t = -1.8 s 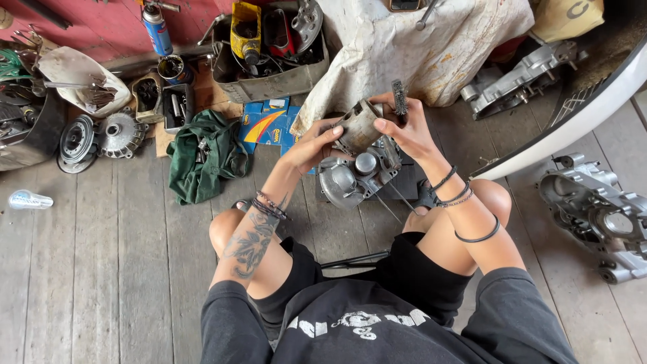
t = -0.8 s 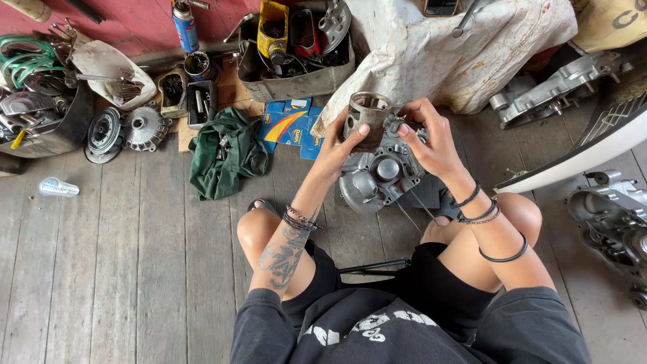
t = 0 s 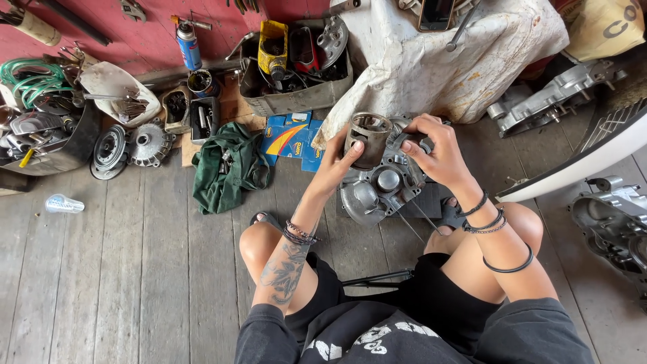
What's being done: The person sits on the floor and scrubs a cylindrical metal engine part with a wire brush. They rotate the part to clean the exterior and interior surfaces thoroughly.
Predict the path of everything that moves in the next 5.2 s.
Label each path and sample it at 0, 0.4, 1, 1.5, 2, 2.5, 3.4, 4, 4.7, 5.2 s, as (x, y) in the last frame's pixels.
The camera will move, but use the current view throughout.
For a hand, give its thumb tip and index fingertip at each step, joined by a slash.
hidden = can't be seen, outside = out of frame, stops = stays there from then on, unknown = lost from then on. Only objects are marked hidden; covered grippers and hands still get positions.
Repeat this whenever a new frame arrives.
cylindrical metal piston: (369, 140) (364, 141) (354, 136) (349, 133) (343, 128) (342, 129) (342, 127) (341, 126) (340, 128) (340, 136)
dark-handled wire brush: (414, 139) (412, 141) (407, 128) (403, 118) (396, 119) (396, 114) (390, 129) (386, 126) (389, 120) (386, 131)
left hand: (366, 141)/(368, 121) (368, 142)/(362, 117) (359, 139)/(351, 106) (358, 138)/(344, 100) (335, 129)/(327, 95) (339, 133)/(329, 98) (351, 135)/(328, 94) (355, 136)/(327, 104) (358, 133)/(325, 100) (327, 121)/(335, 110)
right hand: (398, 144)/(404, 138) (396, 143)/(400, 140) (383, 141)/(397, 132) (377, 132)/(390, 123) (370, 127)/(382, 123) (370, 128)/(382, 122) (365, 136)/(381, 128) (358, 138)/(374, 129) (373, 123)/(382, 123) (369, 135)/(378, 133)

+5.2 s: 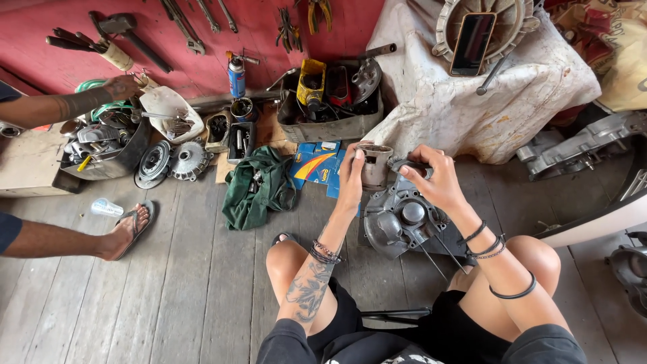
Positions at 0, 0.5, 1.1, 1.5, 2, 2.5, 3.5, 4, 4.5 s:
dark-handled wire brush: (417, 165) (427, 164) (424, 168) (419, 177) (423, 166) (418, 174) (418, 175) (419, 178) (414, 175)
left hand: (362, 152)/(370, 142) (383, 163)/(375, 139) (377, 154)/(372, 145) (373, 153)/(365, 149) (380, 160)/(373, 145) (369, 150)/(376, 146) (378, 152)/(376, 149) (380, 157)/(374, 145) (375, 153)/(366, 142)
right hand: (400, 167)/(409, 166) (404, 172)/(419, 164) (401, 177)/(413, 171) (397, 187)/(408, 174) (398, 177)/(410, 168) (395, 187)/(408, 177) (394, 187)/(408, 177) (394, 192)/(408, 179) (388, 191)/(404, 178)

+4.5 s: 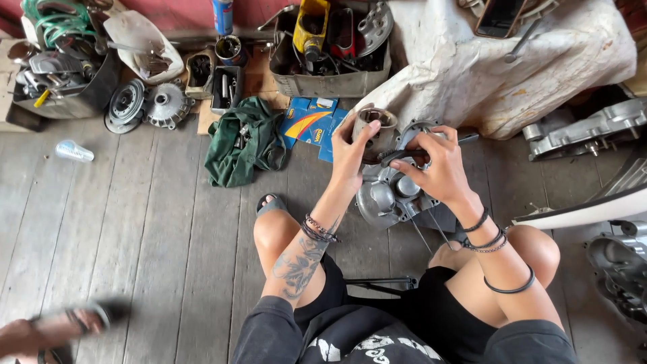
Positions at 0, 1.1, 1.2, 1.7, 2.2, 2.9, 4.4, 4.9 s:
dark-handled wire brush: (421, 151) (443, 136) (431, 150) stops
left hand: (382, 121)/(372, 107) (395, 139)/(375, 110) (395, 139)/(374, 110) (395, 137)/(375, 109) (391, 137)/(370, 108) stops

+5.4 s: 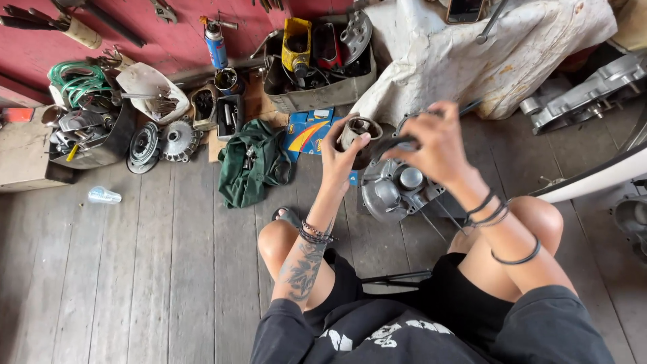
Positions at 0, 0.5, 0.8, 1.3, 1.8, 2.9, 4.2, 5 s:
dark-handled wire brush: (417, 134) (423, 129) (419, 132) (417, 135) (403, 148) (410, 139) (416, 132) (405, 145)
right hand: (381, 159)/(405, 141) (383, 157)/(408, 138) (382, 156)/(407, 139) (379, 157)/(402, 142) (369, 170)/(391, 151) (375, 159)/(397, 142) (382, 152)/(404, 140) (374, 167)/(394, 150)

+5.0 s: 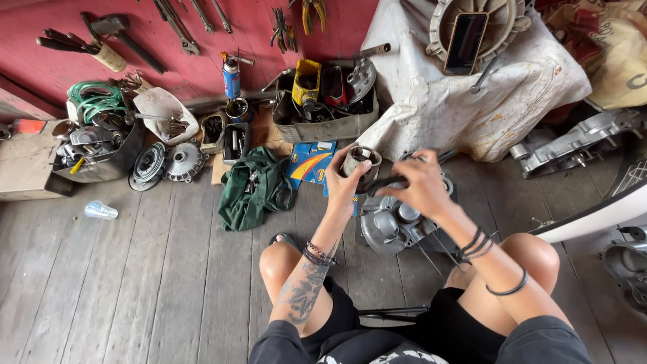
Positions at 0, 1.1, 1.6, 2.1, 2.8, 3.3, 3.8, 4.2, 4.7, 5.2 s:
dark-handled wire brush: (406, 175) (402, 178) (408, 167) (413, 165) (406, 176) (409, 167) (408, 168) (415, 162) (413, 165) (408, 174)
left hand: (371, 160)/(357, 141) (366, 156)/(363, 145) (362, 158)/(362, 148) stops
right hand: (376, 194)/(396, 178) (379, 192)/(393, 177) (384, 184)/(400, 171) (388, 183)/(402, 169) (380, 194)/(393, 177) (388, 185)/(402, 171) (384, 189)/(398, 174) (391, 177)/(407, 165) (390, 186)/(403, 169) (387, 191)/(402, 176)

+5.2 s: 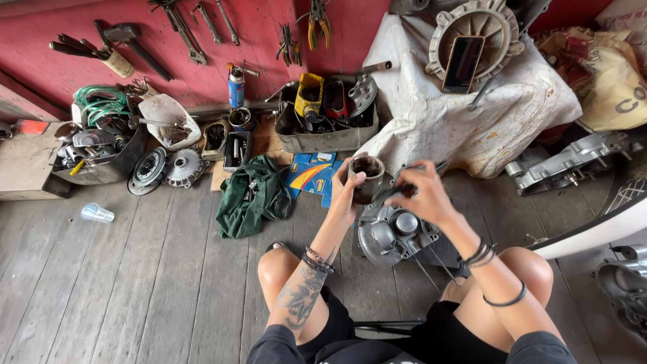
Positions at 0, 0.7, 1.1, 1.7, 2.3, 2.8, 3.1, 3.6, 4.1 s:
dark-handled wire brush: (406, 186) (415, 175) (407, 186) (407, 186) (416, 176) (414, 175) (420, 172) (423, 171) (415, 178)
right hand: (386, 202)/(400, 188) (393, 189)/(407, 177) (387, 198)/(401, 182) (386, 202)/(401, 185) (389, 197)/(405, 180) (393, 195)/(405, 180) (396, 192)/(410, 176) (400, 189)/(411, 176) (393, 191)/(406, 180)

